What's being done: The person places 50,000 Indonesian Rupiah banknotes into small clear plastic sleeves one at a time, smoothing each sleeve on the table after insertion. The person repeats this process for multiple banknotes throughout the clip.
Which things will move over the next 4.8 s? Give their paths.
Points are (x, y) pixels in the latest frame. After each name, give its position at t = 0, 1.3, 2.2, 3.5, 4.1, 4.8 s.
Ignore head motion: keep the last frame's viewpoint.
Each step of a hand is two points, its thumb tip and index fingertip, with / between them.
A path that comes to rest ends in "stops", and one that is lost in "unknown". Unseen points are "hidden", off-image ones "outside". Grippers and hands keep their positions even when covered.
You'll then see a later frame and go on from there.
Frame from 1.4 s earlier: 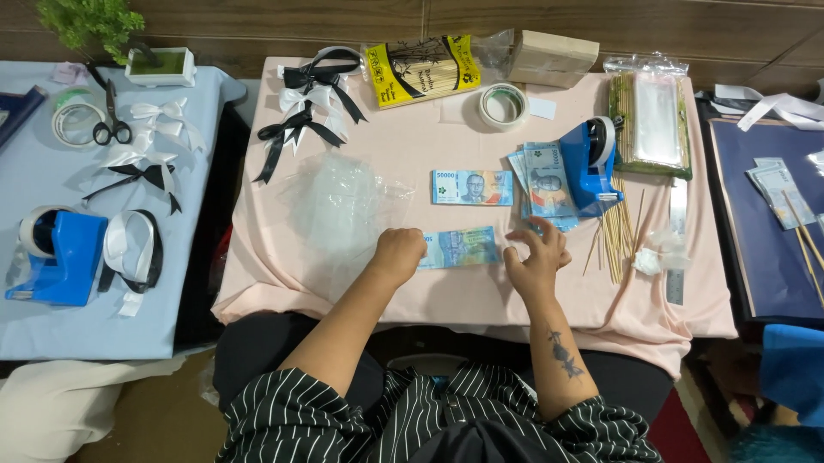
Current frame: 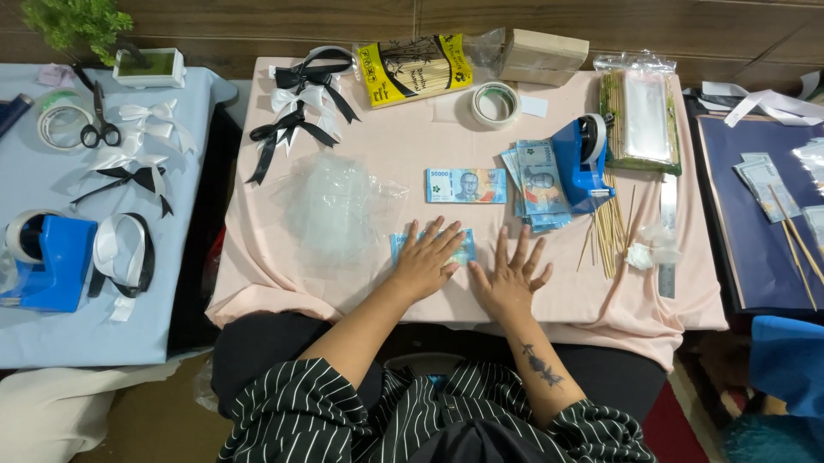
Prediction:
blue banknote in clear sleeve: (433, 248) (432, 250) (435, 251) (533, 196) (541, 188) (542, 182)
small clear plastic sleeve: hidden hidden hidden hidden (352, 218) (388, 207)
left hand: (457, 265)/(463, 233) (458, 267)/(467, 236) (451, 272)/(463, 226) (416, 192)/(414, 188) (345, 207)/(346, 206) (392, 212)/(391, 218)
right hand: (468, 261)/(500, 231) (447, 284)/(473, 243) (456, 295)/(462, 255) (553, 213)/(555, 206) (542, 223)/(563, 210) (512, 251)/(515, 246)

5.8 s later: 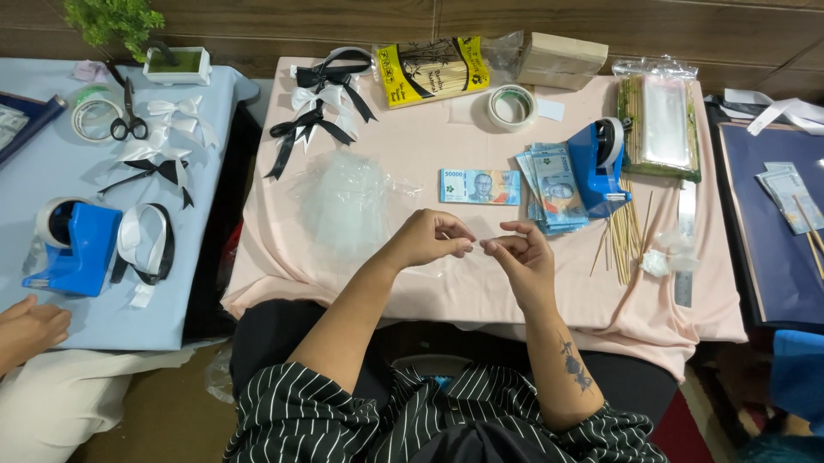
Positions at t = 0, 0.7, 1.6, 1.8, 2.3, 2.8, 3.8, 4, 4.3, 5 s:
small clear plastic sleeve: (461, 247) (464, 248) (468, 249) (471, 250) (489, 248) (501, 236) (480, 242) (483, 236) (471, 239) (441, 221)
left hand: (470, 248)/(473, 239) (473, 246)/(470, 245) (476, 252)/(482, 239) (476, 255)/(480, 245) (451, 276)/(459, 246) (472, 261)/(470, 224) (476, 254)/(486, 235) (463, 241)/(478, 227) (463, 251)/(479, 225) (441, 213)/(443, 198)
right hand: (485, 246)/(502, 228) (473, 254)/(477, 240) (484, 246)/(490, 243) (486, 247)/(493, 249) (525, 231)/(527, 232) (542, 227)/(546, 229) (507, 234)/(511, 226) (533, 227)/(523, 219) (491, 243)/(495, 236) (474, 229)/(483, 202)

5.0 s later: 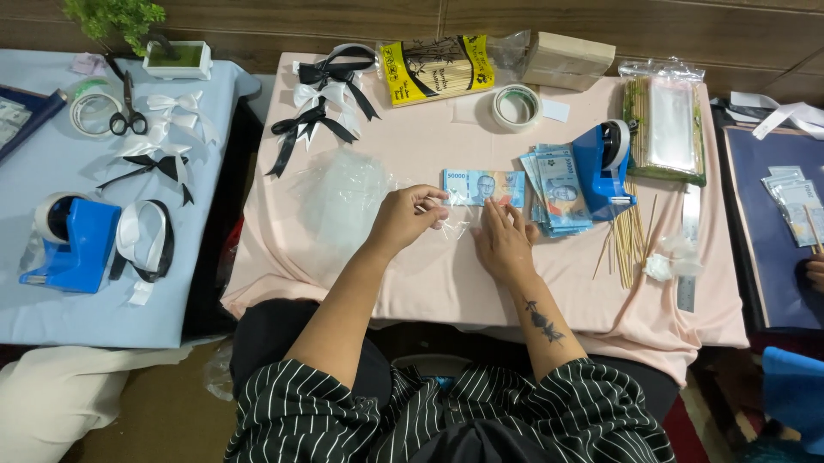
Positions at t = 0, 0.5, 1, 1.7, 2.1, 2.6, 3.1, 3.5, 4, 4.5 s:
small clear plastic sleeve: (444, 221) (444, 224) (437, 243) (432, 248) (426, 250) (418, 260) stops
blue 50,000 rupiah banknote: (483, 188) (480, 248) (491, 256) (527, 234) (512, 245) (504, 263) (501, 266) stops
left hand: (445, 213)/(446, 198) (448, 218)/(450, 202) (458, 231)/(461, 218) (458, 238)/(459, 229) (458, 244)/(458, 236) (452, 252)/(451, 247) (444, 259)/(448, 258) (447, 265)/(450, 265) (448, 263)/(446, 261) (444, 264)/(443, 264)
right hand: (477, 229)/(486, 202) (477, 254)/(490, 251) (517, 258)/(519, 250) (547, 245)/(548, 238) (530, 258)/(534, 245) (529, 267)/(526, 257) (520, 266)/(515, 255) stops

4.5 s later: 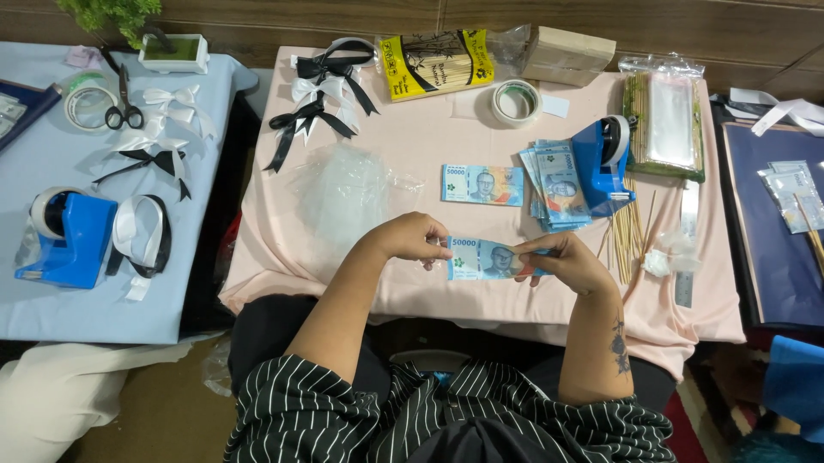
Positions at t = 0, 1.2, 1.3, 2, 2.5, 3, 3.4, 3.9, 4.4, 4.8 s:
blue 50,000 rupiah banknote: (497, 258) (494, 258) (493, 258) (500, 247) stops
left hand: (445, 260)/(445, 259) (451, 258)/(446, 247) (452, 256)/(444, 244) (453, 252)/(448, 237) (452, 256)/(451, 249) (456, 252)/(448, 248) (460, 248)/(443, 245) (455, 246)/(450, 239) stops
right hand: (519, 262)/(510, 252) (522, 261)/(506, 258) (523, 262)/(506, 259) (509, 248)/(512, 235) (509, 245)/(509, 232) stops

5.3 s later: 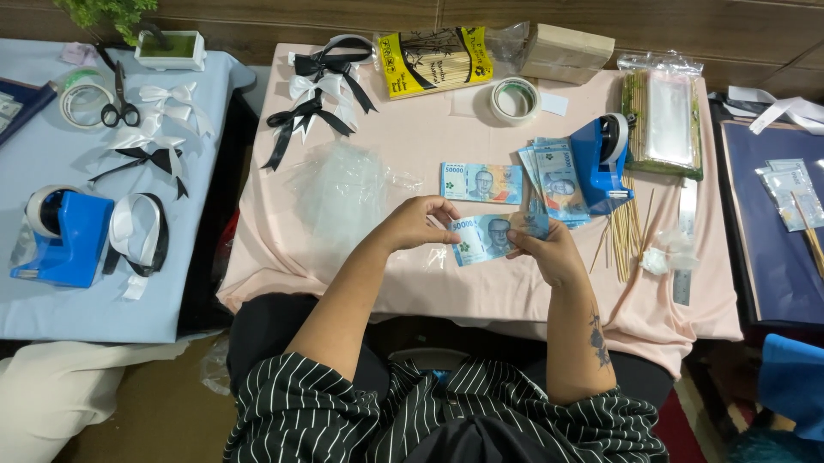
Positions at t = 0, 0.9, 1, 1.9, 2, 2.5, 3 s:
small clear plastic sleeve: (418, 248) (411, 224) (412, 224) (415, 218) (415, 218) (415, 223) (417, 236)
blue 50,000 rupiah banknote: (498, 235) (521, 227) (521, 224) (505, 221) (505, 222) (504, 232) (500, 240)
right hand: (507, 235)/(511, 224) (528, 235)/(532, 226) (530, 233)/(534, 224) (509, 232)/(517, 228) (511, 233)/(516, 227) (512, 239)/(517, 234) (511, 243)/(511, 233)

